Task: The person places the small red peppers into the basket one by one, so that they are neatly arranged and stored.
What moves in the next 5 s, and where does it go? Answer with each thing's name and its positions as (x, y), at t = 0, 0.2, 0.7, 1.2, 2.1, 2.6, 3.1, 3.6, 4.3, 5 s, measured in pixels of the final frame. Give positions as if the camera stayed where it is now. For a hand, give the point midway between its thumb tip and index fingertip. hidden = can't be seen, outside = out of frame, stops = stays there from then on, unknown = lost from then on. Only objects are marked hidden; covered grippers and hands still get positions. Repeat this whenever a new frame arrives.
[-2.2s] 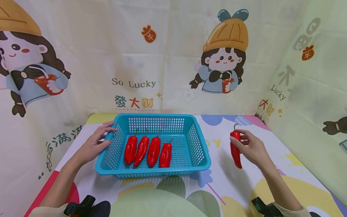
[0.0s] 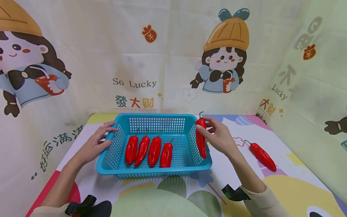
small red pepper: (201, 138) (198, 139) (190, 143) (185, 146) (176, 153) stops
right hand: (200, 125) (196, 127) (188, 131) (182, 133) (177, 138) (177, 139) (180, 133) (192, 130) (211, 130) (222, 134)

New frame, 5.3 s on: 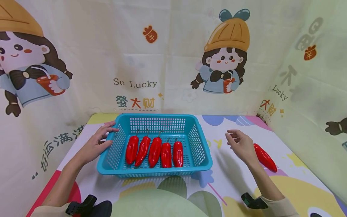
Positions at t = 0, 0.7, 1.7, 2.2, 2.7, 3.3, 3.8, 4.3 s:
small red pepper: (264, 157) (264, 157) (264, 157) (261, 153) (259, 158) (255, 154) (248, 149) (241, 146)
right hand: (228, 134) (240, 138) (253, 144) (255, 149) (258, 152) (255, 148) (247, 144) (240, 141)

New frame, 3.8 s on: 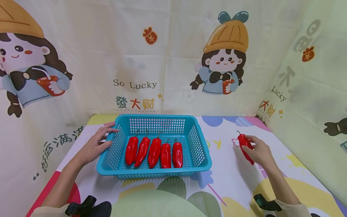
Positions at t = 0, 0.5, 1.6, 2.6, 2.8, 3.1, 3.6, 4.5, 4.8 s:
small red pepper: (246, 149) (239, 146) (226, 142) (218, 140) (218, 140) (216, 140) (212, 138) (200, 141) (199, 142)
right hand: (246, 145) (239, 142) (225, 137) (218, 135) (217, 135) (215, 135) (211, 134) (198, 137) (197, 137)

